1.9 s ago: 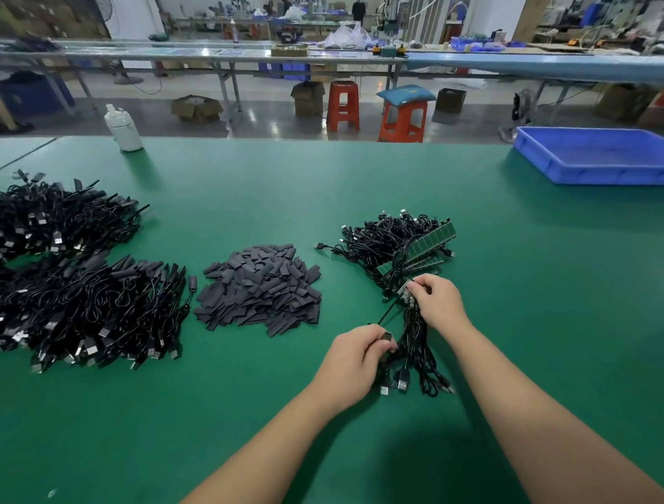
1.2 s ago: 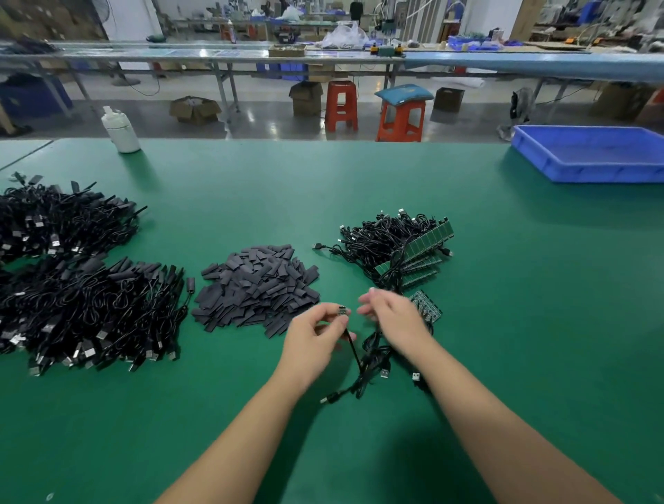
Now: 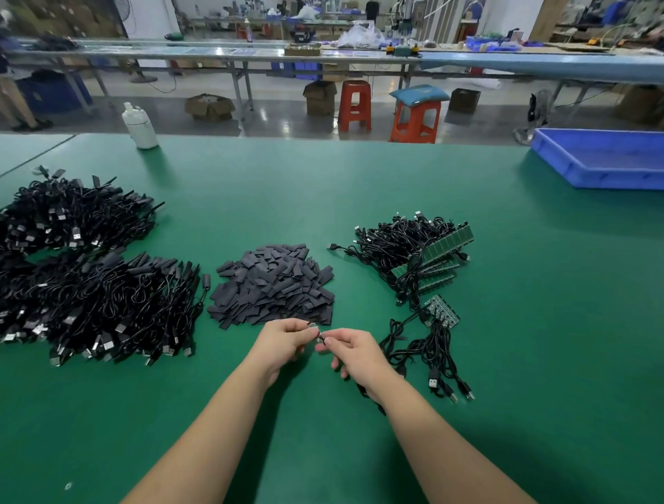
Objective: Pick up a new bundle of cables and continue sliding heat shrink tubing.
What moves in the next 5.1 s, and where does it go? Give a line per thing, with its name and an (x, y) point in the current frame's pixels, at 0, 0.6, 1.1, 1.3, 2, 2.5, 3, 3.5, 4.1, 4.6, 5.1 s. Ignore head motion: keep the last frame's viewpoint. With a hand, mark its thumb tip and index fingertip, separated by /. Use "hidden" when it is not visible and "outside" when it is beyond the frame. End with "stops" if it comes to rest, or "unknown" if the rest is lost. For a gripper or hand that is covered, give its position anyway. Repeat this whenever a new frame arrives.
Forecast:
black USB cable with small circuit board: (365, 389) (364, 400) (365, 400) (364, 401) (366, 402) (365, 402) (365, 404) (364, 402) (361, 399) (346, 366) (341, 364)
dark gray heat shrink sleeve: hidden (287, 327) (303, 345) (301, 354) (303, 356) (305, 357) (312, 360) (317, 357) (318, 362) (318, 366) (322, 362)
left hand: (318, 333)/(317, 334) (294, 326)/(287, 325) (300, 349)/(307, 339) (300, 358)/(300, 345) (299, 357)/(303, 347) (299, 360)/(306, 344) (308, 362)/(316, 352) (312, 359)/(318, 348) (316, 367)/(321, 362) (317, 369)/(324, 369) (319, 360)/(323, 358)
right hand: (328, 340)/(321, 337) (331, 350)/(321, 342) (332, 349)/(323, 347) (332, 351)/(320, 351) (331, 353)/(319, 351) (330, 353)/(320, 352) (325, 360)/(315, 355) (328, 356)/(318, 349) (326, 360)/(326, 361) (324, 364)/(325, 364) (332, 358)/(330, 358)

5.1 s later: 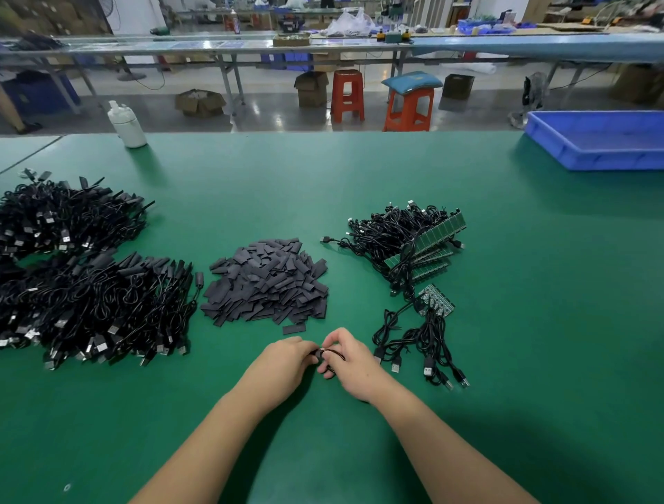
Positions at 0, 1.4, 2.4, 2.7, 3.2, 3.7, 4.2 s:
bundle of black cables on a circuit board strip: (430, 335) (425, 339) (392, 333) (391, 338) (402, 339) (408, 327) (408, 327)
black USB cable with small circuit board: (336, 356) (180, 307) hidden hidden hidden hidden hidden
black USB cable with small circuit board: hidden hidden (355, 366) (351, 371) (346, 368) (329, 370) (345, 390)
dark gray heat shrink sleeve: (316, 354) (183, 276) hidden hidden hidden hidden hidden
left hand: (314, 353)/(318, 351) (181, 297)/(171, 290) (373, 296)/(372, 280) (366, 297)/(371, 310) (342, 292)/(347, 303) (330, 306)/(327, 309) (304, 312)/(305, 323)
right hand: (326, 350)/(324, 350) (430, 293)/(426, 288) (372, 287)/(370, 290) (374, 288)/(371, 296) (393, 281)/(391, 290) (336, 302)/(331, 300) (321, 339)/(312, 345)

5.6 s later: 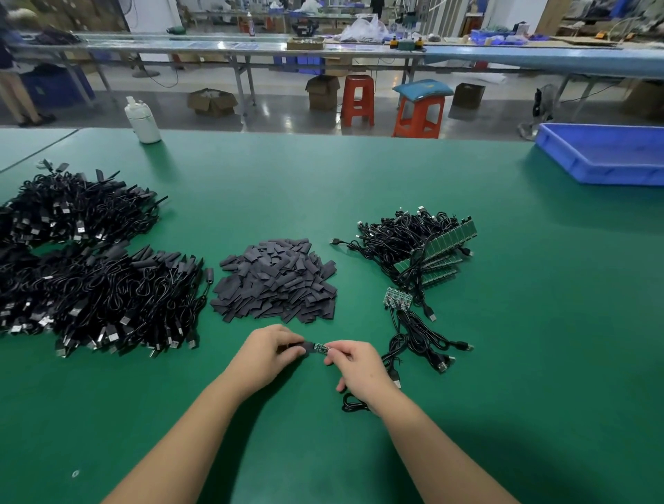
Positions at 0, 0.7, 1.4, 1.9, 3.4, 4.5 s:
dark gray heat shrink sleeve: (306, 346) (305, 351) (308, 353) (312, 358) (313, 356) (321, 356)
left hand: (302, 348)/(304, 339) (297, 355)/(305, 358) (306, 356)/(308, 357) (308, 361)/(313, 358) (317, 357)/(322, 353) (321, 355)/(327, 351)

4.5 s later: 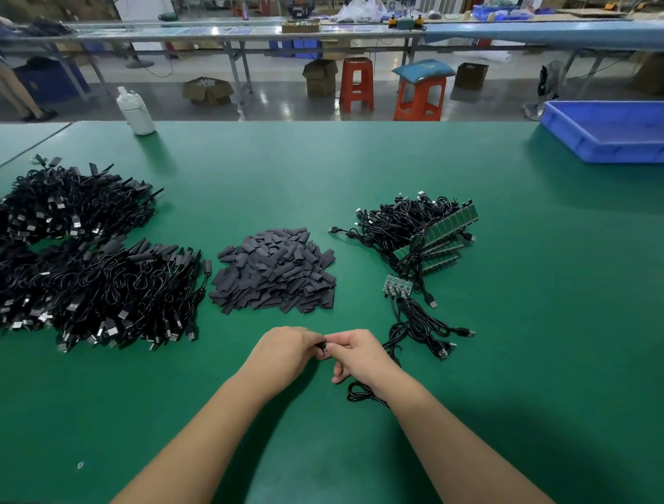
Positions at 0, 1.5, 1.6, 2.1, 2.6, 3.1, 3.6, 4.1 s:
bundle of black cables on a circuit board strip: (416, 319) (405, 319) (406, 320) (401, 320) (393, 336) (404, 339) (404, 338) (417, 324)
black USB cable with small circuit board: (361, 391) (191, 263) (156, 262) (185, 293) hidden hidden hidden hidden
black USB cable with small circuit board: hidden hidden hidden hidden (389, 365) (389, 372) (389, 373) (383, 347)
dark gray heat shrink sleeve: (321, 345) (209, 212) (162, 212) hidden hidden hidden hidden hidden
left hand: (321, 344)/(327, 340) (202, 262)/(192, 257) (160, 259)/(148, 262) (194, 281)/(193, 270) (366, 312)/(355, 296) (378, 302)/(378, 304) (377, 293)/(375, 304) (353, 293)/(354, 306)
right hand: (331, 347)/(324, 337) (415, 288)/(411, 285) (418, 291)/(423, 284) (410, 288)/(417, 286) (392, 308)/(397, 299) (385, 295)/(385, 294) (384, 291)/(381, 294) (414, 272)/(411, 276)

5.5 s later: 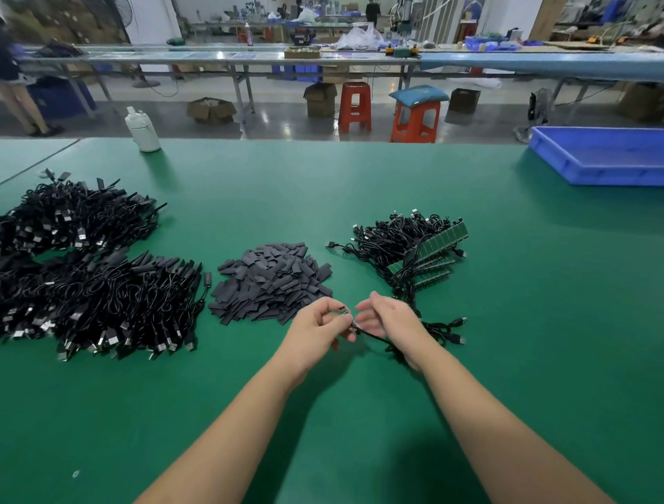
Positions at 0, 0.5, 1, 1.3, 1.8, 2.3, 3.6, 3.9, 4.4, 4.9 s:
black USB cable with small circuit board: (392, 347) (372, 394) (377, 404) (378, 405) (377, 404) (378, 405) (381, 408) stops
dark gray heat shrink sleeve: hidden hidden hidden (252, 304) (274, 328) (316, 350) (325, 351) (314, 342) (319, 345) (318, 349)
left hand: (350, 318)/(349, 317) (329, 339)/(323, 340) (267, 304)/(254, 304) (257, 306)/(247, 301) (268, 331)/(268, 323) (319, 354)/(325, 342) (327, 356)/(330, 342) (313, 346)/(317, 337) (318, 350)/(322, 336) (313, 353)/(319, 345)
right hand: (369, 296)/(357, 312) (332, 331)/(329, 339) (337, 342)/(332, 344) (337, 345)/(331, 345) (336, 342)/(328, 342) (335, 345)/(328, 347) (342, 342)/(333, 346) (340, 340)/(335, 349) (338, 343)/(332, 351) (334, 350)/(327, 352)

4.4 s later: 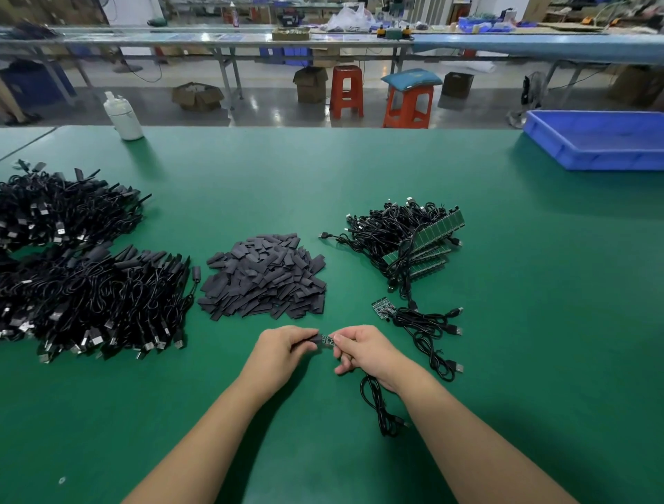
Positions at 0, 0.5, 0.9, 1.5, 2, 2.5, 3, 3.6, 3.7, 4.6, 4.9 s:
black USB cable with small circuit board: (379, 401) (379, 404) (378, 404) (378, 402) (377, 398) (376, 399) (374, 391) (376, 393) (375, 392) (187, 280) (132, 294)
dark gray heat shrink sleeve: (314, 339) (313, 344) (313, 345) (322, 343) (321, 346) (327, 345) (326, 339) hidden hidden (206, 226) (143, 251)
left hand: (313, 344)/(317, 330) (308, 347)/(314, 339) (309, 350)/(315, 340) (322, 345)/(326, 340) (317, 346)/(323, 340) (329, 349)/(327, 339) (313, 346)/(322, 335) (316, 349)/(322, 340) (315, 349)/(323, 339) (189, 284)/(187, 276) (134, 294)/(128, 289)
right hand: (334, 337)/(327, 345) (330, 344)/(322, 345) (330, 344)/(322, 345) (330, 339)/(324, 350) (328, 342)/(322, 350) (330, 343)/(322, 350) (331, 337)/(325, 341) (332, 339)/(326, 347) (331, 341)/(326, 348) (390, 311)/(393, 316) (382, 320)/(389, 314)

